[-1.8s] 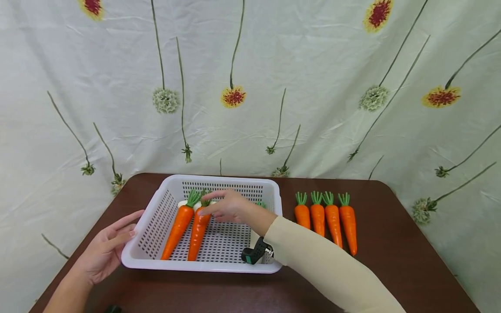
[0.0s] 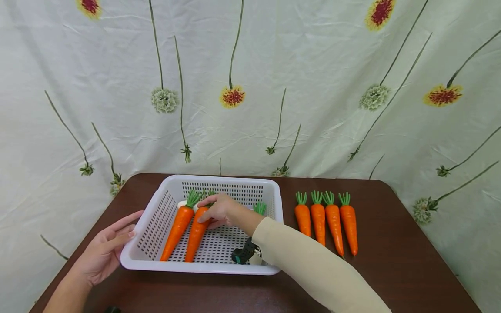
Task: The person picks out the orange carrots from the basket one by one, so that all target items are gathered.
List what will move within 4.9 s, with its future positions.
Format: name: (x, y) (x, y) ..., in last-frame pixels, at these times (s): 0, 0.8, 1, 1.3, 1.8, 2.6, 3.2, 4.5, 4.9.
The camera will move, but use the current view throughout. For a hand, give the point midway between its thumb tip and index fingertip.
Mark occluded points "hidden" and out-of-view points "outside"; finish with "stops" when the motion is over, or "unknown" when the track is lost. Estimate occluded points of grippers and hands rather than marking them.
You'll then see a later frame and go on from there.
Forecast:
orange toy carrot: (197, 229) (200, 226) (202, 223) (205, 218) (213, 213) (232, 210) (246, 210) (285, 216) (297, 221)
right hand: (187, 214) (189, 208) (191, 205) (196, 199) (205, 194) (222, 188) (237, 189) (278, 194) (289, 199)

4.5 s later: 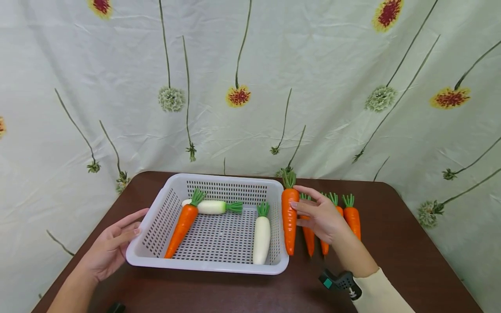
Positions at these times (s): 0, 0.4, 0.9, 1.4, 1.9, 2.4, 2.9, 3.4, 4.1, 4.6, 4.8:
orange toy carrot: (290, 216) (301, 221) (315, 225) (328, 228) (341, 232) (354, 232) (365, 229) stops
right hand: (282, 194) (293, 199) (307, 204) (320, 207) (335, 212) (347, 212) (358, 211) (363, 211) (356, 213) stops

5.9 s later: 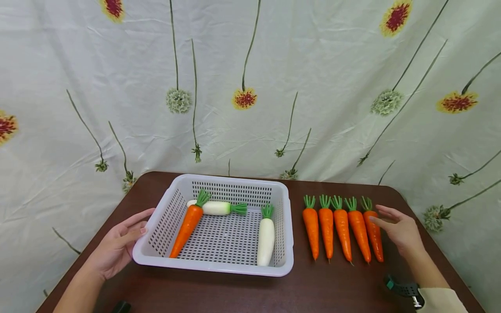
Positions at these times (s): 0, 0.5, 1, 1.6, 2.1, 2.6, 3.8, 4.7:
right hand: (361, 211) (346, 213) (323, 216) (300, 217) (283, 215) (263, 214) (212, 203) (188, 201)

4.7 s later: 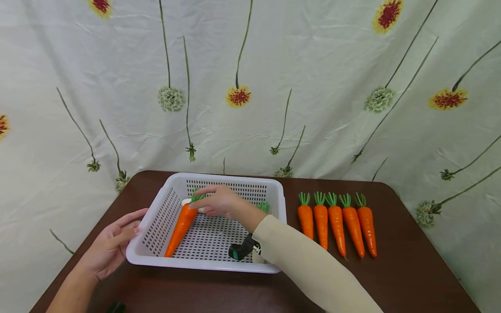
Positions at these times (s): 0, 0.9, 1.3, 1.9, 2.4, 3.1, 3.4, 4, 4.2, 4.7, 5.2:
orange toy carrot: (182, 225) (182, 225) (182, 226) (182, 225) (183, 223) (187, 221) (188, 219) (200, 212) (205, 210) (215, 210) (231, 207)
right hand: (182, 201) (174, 210) (172, 211) (171, 210) (173, 208) (176, 204) (177, 202) (189, 194) (194, 191) (203, 190) (218, 186)

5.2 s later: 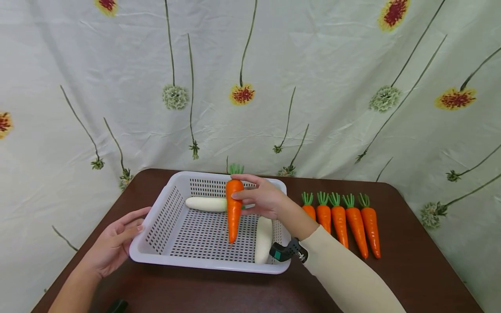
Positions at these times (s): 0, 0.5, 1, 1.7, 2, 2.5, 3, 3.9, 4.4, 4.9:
orange toy carrot: (234, 206) (252, 206) (274, 208) (303, 219) (321, 222) (346, 225) (366, 228) (388, 228) stops
right hand: (221, 185) (241, 185) (264, 187) (293, 198) (309, 201) (337, 205) (358, 211) (379, 212) (374, 212) (371, 215)

